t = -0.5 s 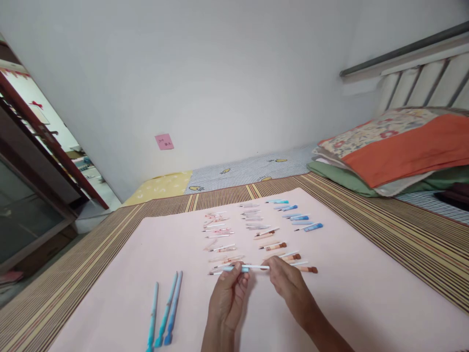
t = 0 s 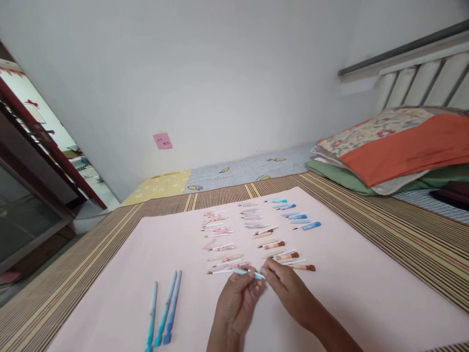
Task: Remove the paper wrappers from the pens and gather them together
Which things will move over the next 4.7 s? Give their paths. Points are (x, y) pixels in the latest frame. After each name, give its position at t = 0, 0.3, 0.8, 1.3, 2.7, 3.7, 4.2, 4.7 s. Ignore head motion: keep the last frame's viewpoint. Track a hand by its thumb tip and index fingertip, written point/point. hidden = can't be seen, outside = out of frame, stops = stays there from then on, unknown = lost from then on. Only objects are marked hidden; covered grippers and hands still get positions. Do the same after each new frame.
light teal pen barrel: (245, 273) (245, 273) (250, 280) (249, 279) (247, 265) (309, 232) (308, 231) (317, 235)
teal pen cap: (269, 274) (264, 277) (257, 273) (256, 274) (253, 266) hidden hidden (332, 236)
left hand: (255, 268)/(252, 268) (250, 264)/(255, 268) (248, 263)/(253, 263) (249, 267)/(251, 264) (245, 259)/(253, 267) (239, 259)/(256, 256) (243, 259)/(259, 258) (242, 257)/(255, 258)
right hand: (262, 268)/(268, 284) (259, 276)/(257, 282) (258, 274)/(249, 273) (257, 273)/(251, 273) (253, 268)/(251, 271) (313, 233)/(308, 234) (320, 239)/(309, 233) (332, 238)/(318, 232)

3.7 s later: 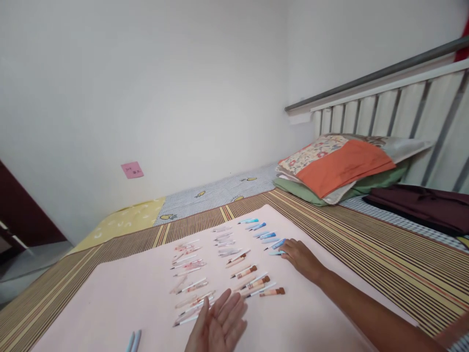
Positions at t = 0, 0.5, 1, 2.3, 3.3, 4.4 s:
light teal pen barrel: (278, 253) (277, 252) (285, 254) (280, 258) (281, 263) (281, 263)
white pen refill: hidden (275, 249) (282, 251) (278, 254) (287, 258) (287, 258)
light blue pen barrel: (137, 341) (137, 341) (137, 341) (137, 341) outside (206, 337)
left hand: (211, 299)/(229, 291) (214, 299)/(231, 294) (212, 297)/(227, 295) (212, 299)/(223, 299) outside (202, 319)/(206, 305)
right hand: (283, 253)/(279, 255) (289, 258)/(279, 253) (299, 255)/(287, 251) (288, 257)/(280, 254) outside (222, 327)/(226, 347)

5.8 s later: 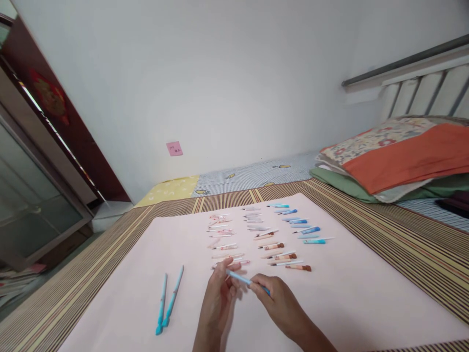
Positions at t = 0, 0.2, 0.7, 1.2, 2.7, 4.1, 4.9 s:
light blue pen barrel: (239, 278) (236, 277) (230, 273) (236, 274) (238, 273) (244, 276) (320, 247)
blue pen cap: (265, 290) (265, 290) (269, 287) (265, 276) (282, 265) (257, 278) (332, 248)
white pen refill: hidden hidden (245, 277) (249, 275) (255, 265) (252, 274) (318, 250)
left hand: (226, 264)/(232, 264) (230, 266)/(232, 272) (231, 268)/(228, 269) (237, 271)/(234, 272) (240, 271)/(236, 268) (247, 272)/(247, 276) (256, 278)/(263, 277)
right hand: (250, 282)/(253, 295) (250, 282)/(253, 296) (254, 280)/(256, 293) (253, 269)/(261, 280) (272, 256)/(279, 272) (257, 280)/(251, 278) (325, 247)/(318, 245)

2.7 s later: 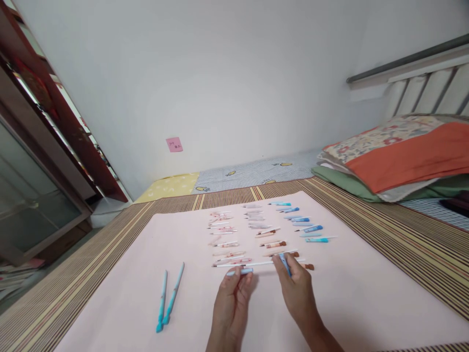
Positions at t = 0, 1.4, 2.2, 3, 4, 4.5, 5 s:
light blue pen barrel: (240, 272) (246, 275) (325, 246) stops
blue pen cap: (285, 264) (260, 276) (337, 248) (340, 248) (336, 247) (336, 246) hidden
white pen refill: (258, 264) (255, 273) (322, 249) (324, 248) (323, 243) (324, 248) (323, 249)
left hand: (242, 269)/(238, 266) (249, 271)/(249, 275) (259, 277)/(265, 276) (257, 276)/(266, 278) stops
right hand: (276, 255)/(282, 271) (259, 279)/(253, 277) (328, 246)/(321, 244) (339, 251)/(329, 244) (337, 247)/(326, 243) (338, 249)/(327, 246) (336, 249)/(330, 250)

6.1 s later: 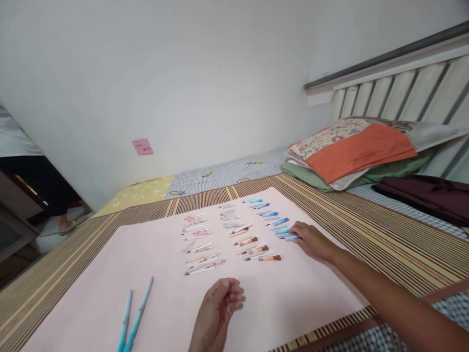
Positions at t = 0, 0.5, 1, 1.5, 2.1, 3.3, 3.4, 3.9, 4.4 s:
light teal pen barrel: (144, 305) (144, 305) (144, 305) (146, 308) (217, 284) (211, 289) (207, 287) (204, 281) (203, 282)
teal pen cap: (130, 340) (130, 340) (130, 340) (141, 336) hidden (240, 296) (241, 296) (247, 293) (242, 286)
left hand: (228, 280)/(237, 283) (228, 279)/(236, 283) (183, 282)/(184, 281) (155, 275)/(153, 273) (213, 279)/(214, 266) (199, 275)/(204, 285) (205, 278)/(209, 278) (206, 276)/(205, 278) (208, 276)/(204, 278)
right hand: (296, 238)/(292, 237) (299, 239)/(293, 238) (251, 249)/(248, 247) (212, 298)/(213, 304) (226, 281)/(228, 304) (223, 292)/(223, 302) (224, 291)/(223, 300) (232, 287)/(230, 296) (229, 280)/(236, 292)

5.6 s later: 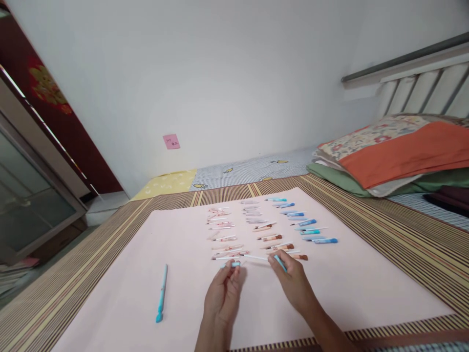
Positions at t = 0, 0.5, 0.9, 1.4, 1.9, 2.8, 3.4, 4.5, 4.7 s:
light teal pen barrel: (231, 264) (213, 259) (215, 257) (219, 257) (220, 258) (237, 259) (237, 256) (236, 257) (235, 262)
teal pen cap: (281, 263) (274, 264) (245, 257) (245, 256) (248, 253) (256, 247) (254, 251) (261, 262) (265, 255)
white pen refill: (256, 258) (247, 274) (247, 274) (244, 269) (242, 264) (232, 252) (230, 254) (247, 263) (246, 253)
left hand: (233, 263)/(230, 261) (209, 261)/(208, 257) (211, 260)/(210, 256) (215, 259)/(213, 256) (216, 259)/(214, 257) (234, 261)/(233, 257) stops
right hand: (269, 255)/(271, 266) (268, 261)/(264, 263) (245, 260)/(243, 262) (247, 259)/(245, 259) (248, 255)/(246, 258) (242, 245)/(246, 249) (239, 248)/(243, 253) (265, 262)/(263, 268) (266, 258)/(261, 259)

